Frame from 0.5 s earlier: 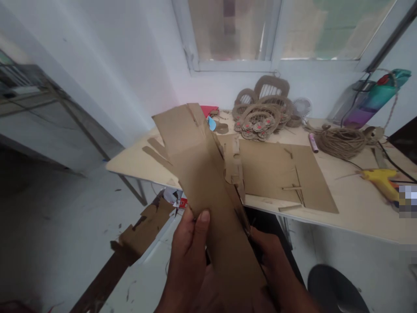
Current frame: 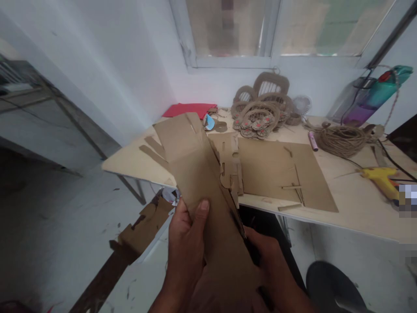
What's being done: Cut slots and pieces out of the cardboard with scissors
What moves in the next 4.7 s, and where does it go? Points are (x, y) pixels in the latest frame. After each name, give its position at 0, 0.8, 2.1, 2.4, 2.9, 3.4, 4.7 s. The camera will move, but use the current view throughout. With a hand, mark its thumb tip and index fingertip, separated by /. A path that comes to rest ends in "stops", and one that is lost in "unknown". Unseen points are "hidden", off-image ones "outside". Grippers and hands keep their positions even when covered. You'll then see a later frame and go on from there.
long brown cardboard strip: (208, 198) (210, 200) (215, 198) (213, 198) (217, 209) (230, 210) (234, 218)
black scissors: (251, 250) (254, 252) (255, 252) (256, 244) (249, 246) (260, 238) (254, 239)
left hand: (209, 200)/(205, 195) (217, 201)/(206, 196) (223, 199)/(212, 196) (226, 201)/(214, 202) (222, 198)/(212, 193) (232, 197)/(221, 197) (237, 207)/(225, 202)
right hand: (234, 259)/(225, 231) (237, 257)/(228, 248) (234, 263)/(227, 238) (233, 254)/(226, 228) (236, 254)/(232, 256) (243, 238)/(234, 246) (238, 241)/(239, 255)

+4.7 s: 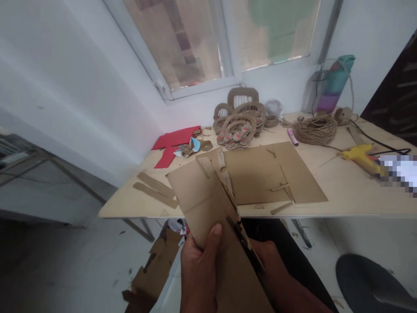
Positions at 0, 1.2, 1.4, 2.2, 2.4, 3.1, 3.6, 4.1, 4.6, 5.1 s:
long brown cardboard strip: (222, 235) (221, 239) (222, 244) (200, 220) (206, 224) (214, 220) (213, 222) (217, 228) (218, 233) (217, 235)
black scissors: (249, 250) (250, 245) (251, 247) (290, 269) (258, 259) (248, 251) (249, 252) (251, 254) (249, 251) (249, 254)
left hand: (220, 223)/(212, 220) (218, 213)/(209, 209) (219, 213)/(211, 210) (195, 205)/(183, 195) (202, 208)/(190, 197) (214, 214)/(203, 209) (216, 217)/(204, 212) (213, 208)/(202, 198) (215, 210)/(205, 203) (215, 213)/(207, 205)
right hand: (232, 257)/(238, 272) (232, 252)/(227, 248) (233, 254)/(225, 246) (272, 279)/(261, 258) (250, 276)/(241, 260) (224, 255)/(220, 234) (224, 253)/(227, 250) (229, 257)/(228, 240) (227, 250)/(226, 233) (226, 249)/(226, 236)

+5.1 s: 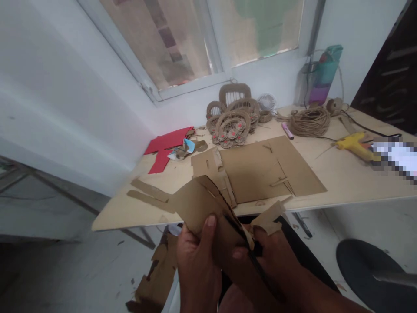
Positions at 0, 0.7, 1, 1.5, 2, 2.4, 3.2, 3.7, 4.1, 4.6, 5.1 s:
long brown cardboard strip: (220, 237) (226, 238) (225, 242) (226, 242) (221, 240) (218, 242) (175, 293) (165, 257) (192, 210) (225, 193) (219, 189)
black scissors: (255, 252) (255, 252) (255, 256) (255, 252) (261, 257) (270, 275) (270, 300) (268, 309) (269, 271) (266, 247) (291, 263)
ragged cardboard offcut: hidden hidden hidden hidden hidden hidden hidden (190, 231) (211, 198) (238, 193) (233, 185)
left hand: (216, 215)/(206, 207) (219, 209)/(207, 200) (217, 210)/(206, 204) (214, 207)/(206, 199) (204, 205)/(196, 197) (199, 211)/(188, 206) (183, 307)/(195, 276) (184, 294)/(214, 296) (211, 239)/(228, 243) (219, 232)/(214, 223) (235, 216)/(230, 209)
right hand: (230, 250)/(229, 236) (233, 250)/(234, 229) (231, 251)/(234, 249) (237, 252)/(237, 246) (254, 267)/(249, 243) (250, 287)/(245, 275) outside outside (258, 280)/(247, 281) (252, 243)/(247, 252) (275, 267)/(267, 257)

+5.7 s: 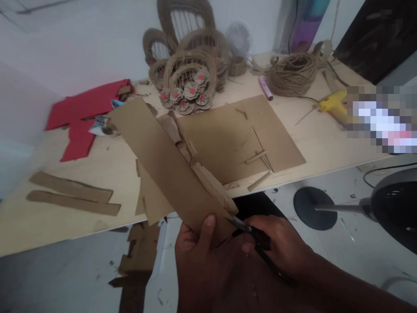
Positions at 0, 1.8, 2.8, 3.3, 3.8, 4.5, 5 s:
long brown cardboard strip: (173, 172) (171, 191) (163, 184) (169, 183) (156, 187) (132, 198) (128, 204)
black scissors: (258, 238) (257, 243) (256, 243) (255, 240) (258, 238) (249, 242) (246, 244)
ragged cardboard offcut: (197, 165) (190, 169) (187, 166) (191, 166) (191, 164) (181, 169) (182, 170)
left hand: (213, 212)/(205, 204) (210, 228)/(203, 208) (218, 229)/(208, 206) (218, 230)/(213, 208) (212, 223)/(197, 200) (200, 232)/(196, 212) (200, 239)/(199, 219)
right hand: (244, 243)/(247, 245) (239, 250)/(251, 253) (238, 249)/(244, 230) (240, 246)/(243, 233) (241, 245)/(244, 233) (229, 248)/(244, 239) (220, 256)/(242, 239)

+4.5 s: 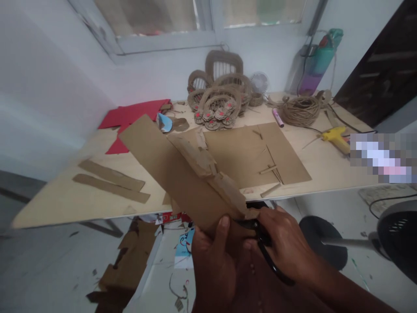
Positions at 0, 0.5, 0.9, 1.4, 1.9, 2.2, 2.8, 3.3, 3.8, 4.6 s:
long brown cardboard strip: (181, 181) (179, 184) (183, 186) (191, 177) (190, 173) (186, 162) (183, 171) (186, 173) (183, 173) (179, 173)
black scissors: (261, 236) (259, 235) (261, 236) (258, 221) (272, 204) (259, 225) (264, 235) (264, 239) stops
ragged cardboard offcut: (208, 170) (209, 170) (209, 172) (215, 168) (256, 159) stops
left hand: (226, 214)/(220, 203) (227, 219)/(223, 207) (226, 218)/(217, 202) (227, 200)/(213, 190) (217, 189)/(208, 180) (221, 193)/(216, 183) (213, 194)/(205, 180) (215, 195)/(205, 182) (221, 204)/(208, 185) (230, 212)/(215, 196)
right hand: (244, 237)/(256, 234) (238, 240)/(254, 234) (239, 243)/(253, 232) (237, 223)/(248, 224) (259, 201)/(247, 204) (242, 234)/(242, 208) (247, 243)/(246, 213) (249, 236)/(259, 244) (246, 246)/(246, 216) (245, 246)/(250, 226)

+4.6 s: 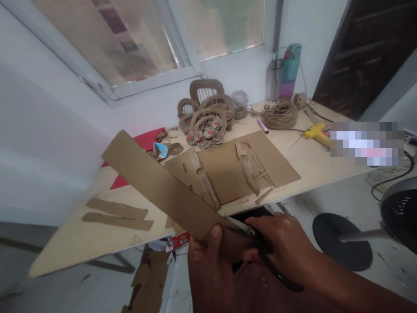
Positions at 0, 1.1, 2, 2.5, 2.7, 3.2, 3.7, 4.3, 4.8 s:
long brown cardboard strip: (171, 196) (185, 213) (162, 207) (156, 203) (158, 201) (164, 200) (167, 200) (161, 200) (154, 200)
black scissors: (262, 244) (276, 250) (262, 260) (259, 257) stops
left hand: (220, 223)/(208, 210) (199, 221)/(190, 209) (193, 223)/(183, 208) (198, 228)/(187, 211) (203, 230)/(192, 211) (209, 232)/(199, 216) (214, 235)/(207, 223) (214, 239)/(206, 223) (211, 237)/(201, 222)
right hand: (243, 253)/(247, 233) (258, 258)/(253, 251) (241, 268)/(251, 269) (243, 271)/(241, 251) (242, 271)/(240, 239) (243, 264)/(245, 245) (244, 259)/(251, 259) (237, 265)/(246, 242) (240, 263)/(246, 245)

